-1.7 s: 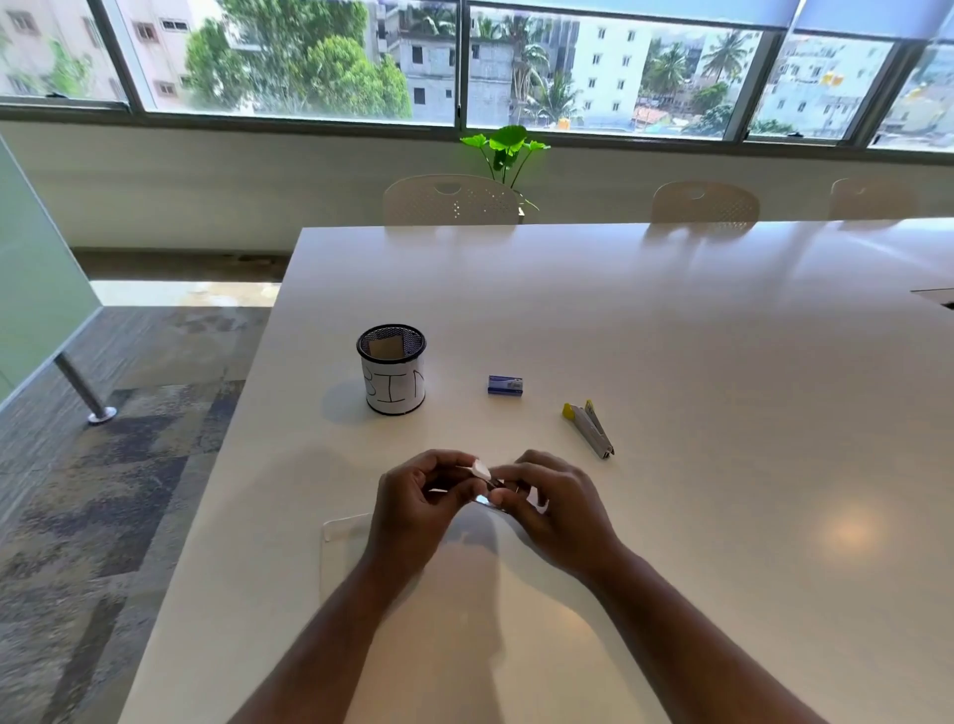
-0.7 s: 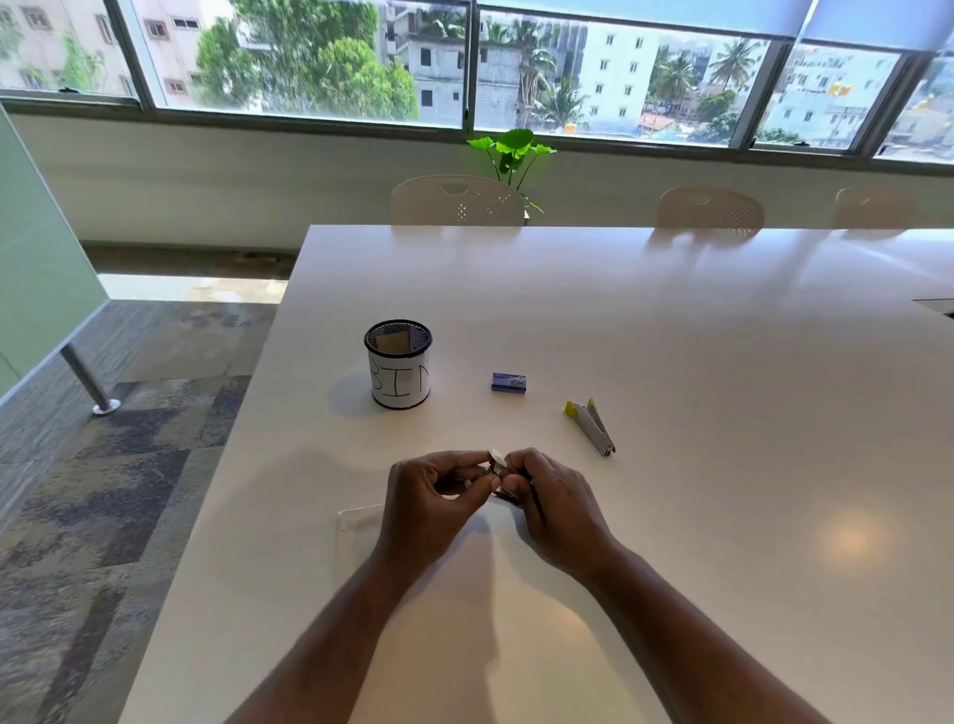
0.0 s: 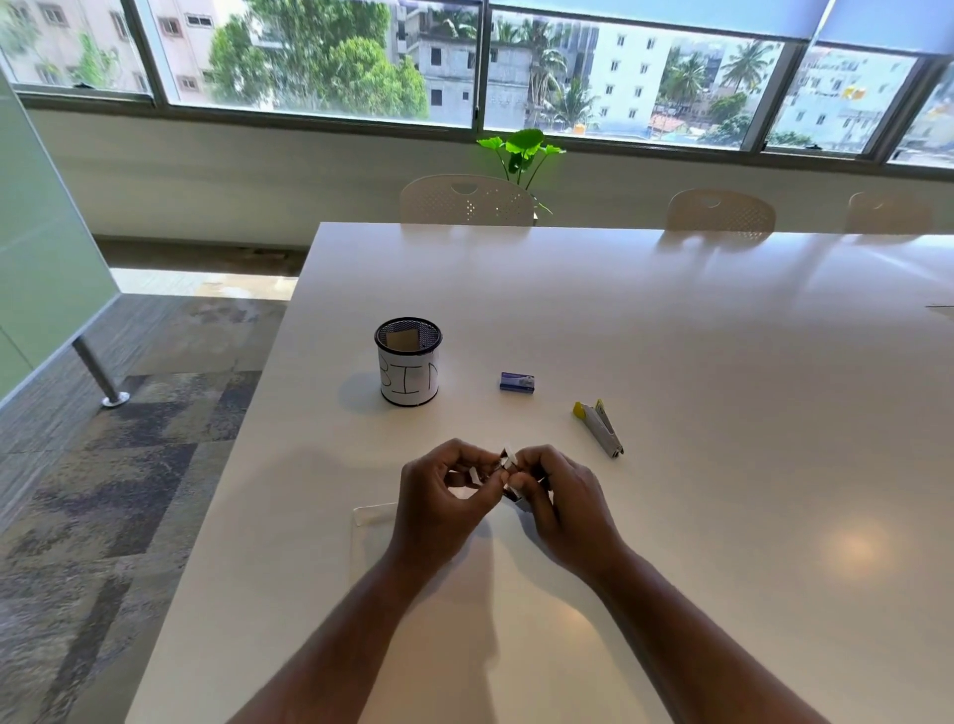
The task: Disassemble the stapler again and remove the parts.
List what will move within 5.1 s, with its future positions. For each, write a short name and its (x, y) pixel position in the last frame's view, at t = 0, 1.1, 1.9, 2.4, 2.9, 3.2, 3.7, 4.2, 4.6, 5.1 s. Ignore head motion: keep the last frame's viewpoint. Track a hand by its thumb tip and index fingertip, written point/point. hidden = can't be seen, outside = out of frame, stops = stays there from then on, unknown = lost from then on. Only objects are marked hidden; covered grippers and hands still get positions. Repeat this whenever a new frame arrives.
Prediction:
silver metal stapler: (508, 475) (520, 520) (497, 535) (499, 535) (479, 459) (479, 459) (484, 448) (527, 514) (507, 541) (508, 543)
left hand: (501, 473)/(498, 462) (484, 461)/(488, 450) (496, 470)/(492, 455) (485, 468)/(489, 458) (414, 431)/(419, 425) (414, 431)/(419, 422) (426, 442)/(434, 420) (457, 444)/(462, 438) (473, 463)/(488, 445) (466, 459)/(488, 431)
right hand: (516, 465)/(517, 467) (505, 456)/(478, 464) (500, 465)/(498, 471) (512, 471)/(514, 479) (521, 463)/(503, 457) (528, 453)/(505, 473) (534, 464)/(530, 446) (524, 428)/(509, 437) (494, 463)/(475, 466) (482, 471)/(479, 470)

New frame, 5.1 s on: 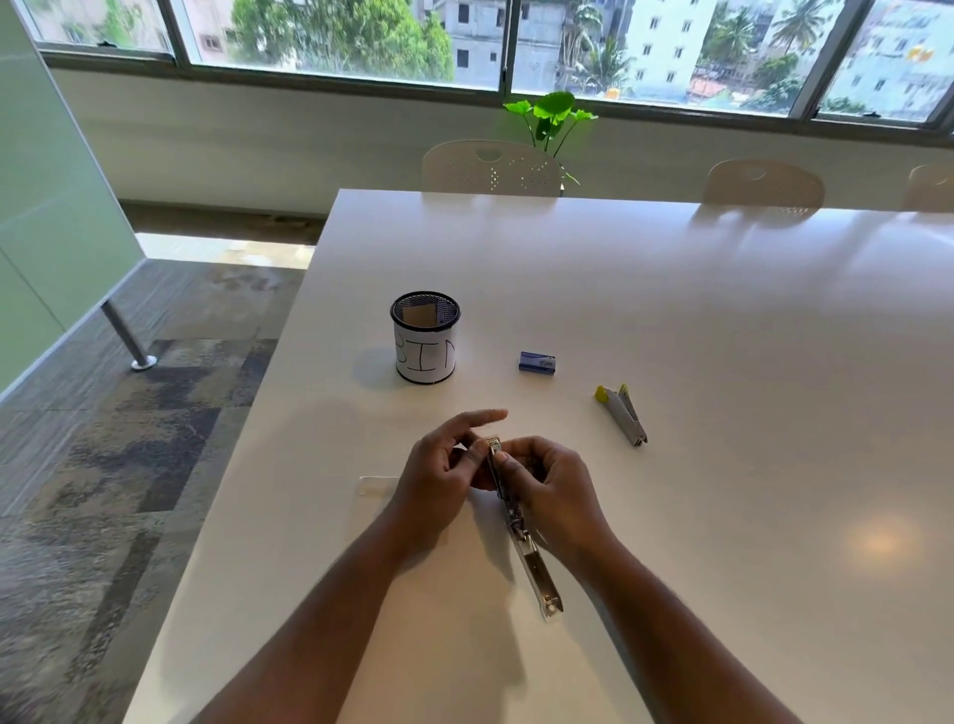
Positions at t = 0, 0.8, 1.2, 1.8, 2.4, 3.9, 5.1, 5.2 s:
left hand: (482, 442)/(505, 415) (485, 449)/(507, 441) (484, 445)/(506, 440) (474, 439)/(496, 434) (485, 448)/(505, 440) (488, 455)/(508, 447) (471, 440)/(493, 421) (469, 438)/(490, 419)
right hand: (498, 455)/(495, 454) (505, 453)/(501, 463) (513, 467)/(497, 464) (530, 487)/(517, 492) (503, 440)/(509, 445) (506, 451)/(514, 446) (518, 468)/(493, 470) (519, 470)/(493, 478)

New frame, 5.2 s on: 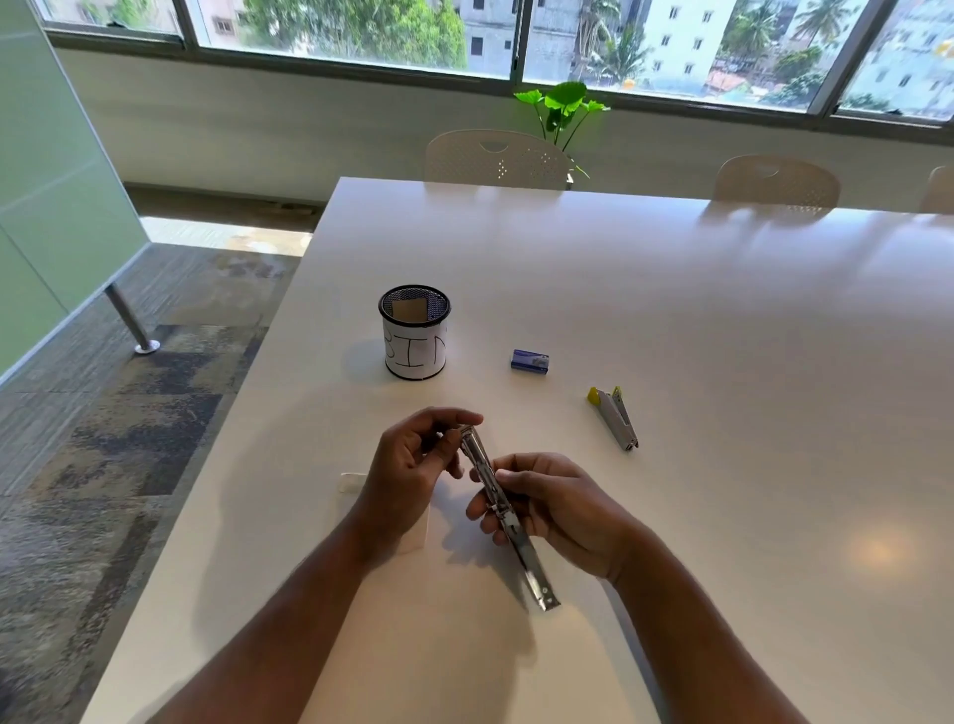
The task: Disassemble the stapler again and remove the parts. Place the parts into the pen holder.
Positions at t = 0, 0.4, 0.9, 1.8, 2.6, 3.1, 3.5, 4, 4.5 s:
silver metal stapler: (508, 519) (505, 473) (514, 484) (545, 510) (550, 468) (564, 469) (612, 514) stops
left hand: (452, 438)/(474, 419) (445, 442)/(472, 413) (454, 448)/(476, 424) (473, 448)/(486, 426) (467, 445)/(481, 432) (387, 463)/(407, 438) (365, 476)/(362, 433) (370, 473)/(358, 420) (369, 471)/(358, 420)
right hand: (502, 473)/(475, 480) (517, 479)/(508, 468) (523, 476)/(516, 470) (524, 481)/(507, 493) (547, 481)/(549, 470) (551, 474)/(558, 450) (483, 499)/(478, 480) (477, 490)/(475, 491) (473, 495)/(487, 475)

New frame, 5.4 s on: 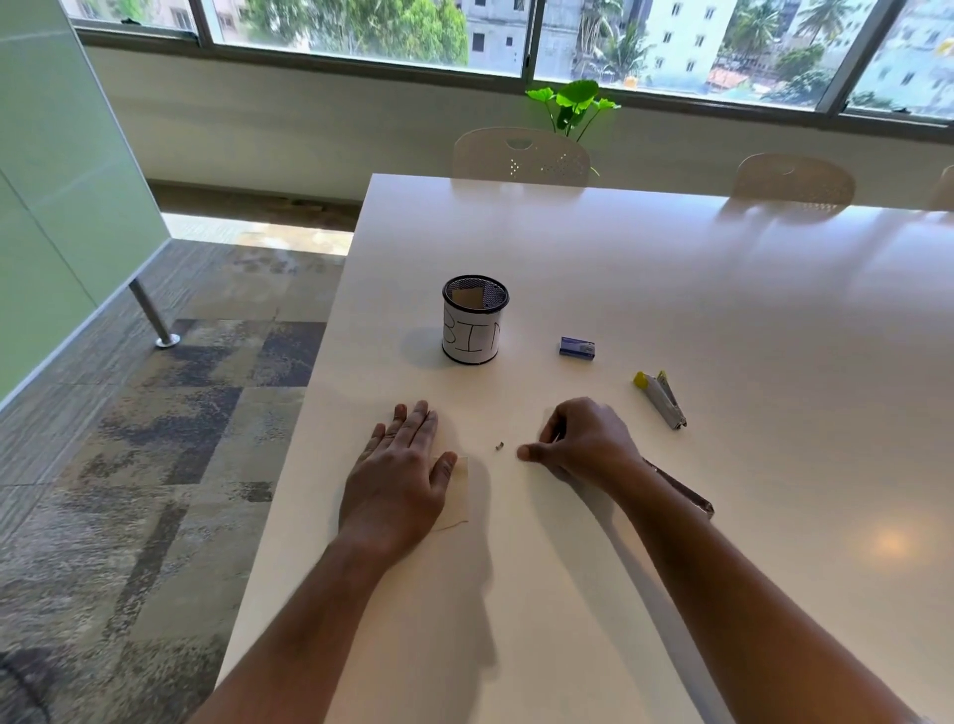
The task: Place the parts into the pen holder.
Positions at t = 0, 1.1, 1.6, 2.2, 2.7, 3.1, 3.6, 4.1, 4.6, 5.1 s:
small piece of staples: (499, 445) hidden hidden hidden hidden hidden hidden (528, 421) (509, 370) (486, 280)
right hand: (518, 450)/(549, 442) (490, 445)/(527, 430) (530, 415)/(525, 414) (540, 400)/(533, 406) (511, 442)/(542, 425) (533, 414)/(542, 428) (527, 443)/(553, 422) (539, 422)/(533, 415) (553, 364)/(520, 364) (520, 284)/(499, 278)

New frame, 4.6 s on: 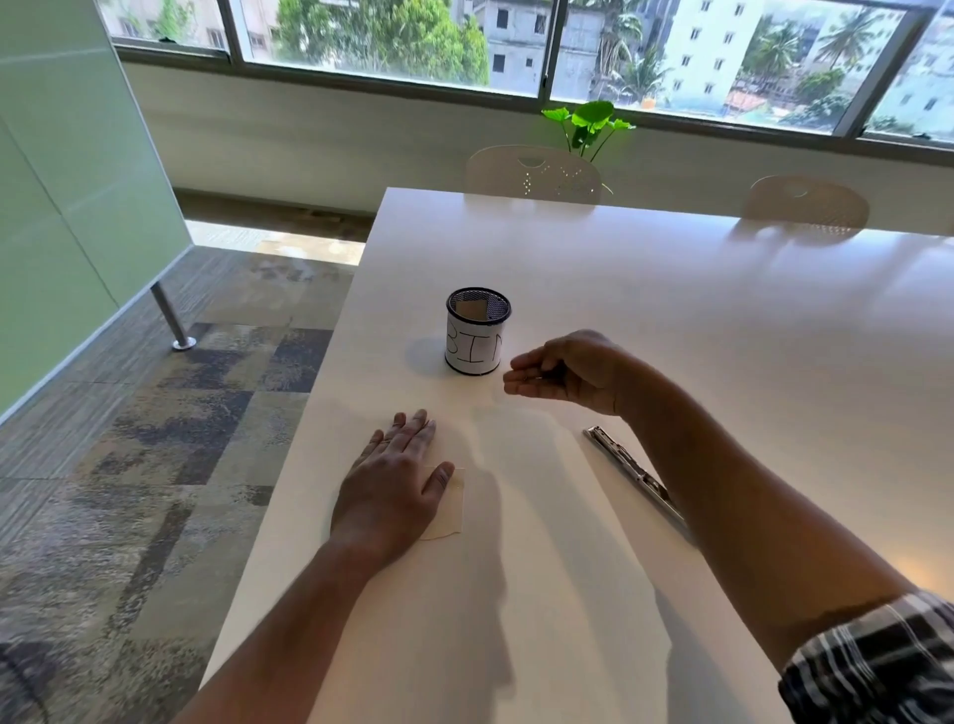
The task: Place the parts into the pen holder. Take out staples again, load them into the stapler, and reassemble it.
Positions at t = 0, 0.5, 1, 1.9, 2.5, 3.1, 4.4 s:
silver metal stapler: (644, 481) (644, 481) (644, 481) (644, 481) (624, 451) (636, 518) (625, 519)
small piece of staples: (507, 381) (487, 293) hidden hidden hidden hidden hidden
translucent beige sheet: (446, 511) (446, 511) (446, 511) (437, 505) (403, 495) stops
left hand: (446, 455)/(429, 407) (446, 455)/(430, 407) (446, 451)/(428, 401) (440, 446)/(430, 405) (567, 459)/(561, 417) (579, 514)/(586, 494) (583, 518)/(585, 498)
right hand: (550, 377)/(518, 376) (521, 296)/(500, 291) (498, 302)/(488, 293) (605, 402)/(599, 398) (611, 458)/(620, 451) (626, 526)/(610, 510) (598, 517)/(600, 508)

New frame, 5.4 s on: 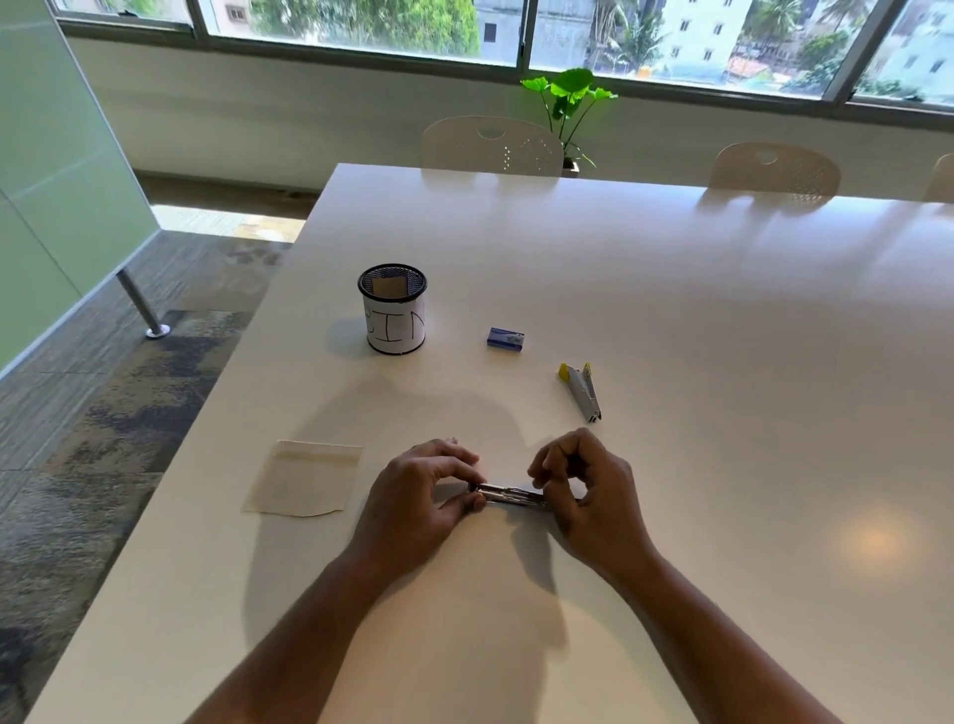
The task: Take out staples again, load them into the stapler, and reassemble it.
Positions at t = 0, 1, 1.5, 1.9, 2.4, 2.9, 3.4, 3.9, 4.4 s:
silver metal stapler: (529, 499) (555, 504) stops
blue staple box: (505, 339) (505, 339) (505, 339) (505, 339) (509, 337) (484, 372) (476, 425) (478, 443) (478, 443)
grey and yellow stapler: (580, 391) (582, 388) (595, 378) (591, 366) (600, 376) stops
left hand: (481, 498)/(484, 477) (485, 489)/(481, 472) (483, 483)/(481, 473) (477, 408)/(475, 399) (499, 349)/(488, 330) (473, 369)/(459, 359) (469, 422)/(467, 397) (469, 442)/(470, 421) (470, 442)/(472, 425)
right hand: (555, 487)/(548, 470) (574, 400)/(602, 390) (597, 391)/(611, 390) (569, 359)/(593, 353) (512, 348)/(526, 326) (497, 383)/(503, 356) (500, 444)/(501, 408) (511, 455)/(513, 426) (514, 449)/(509, 444)

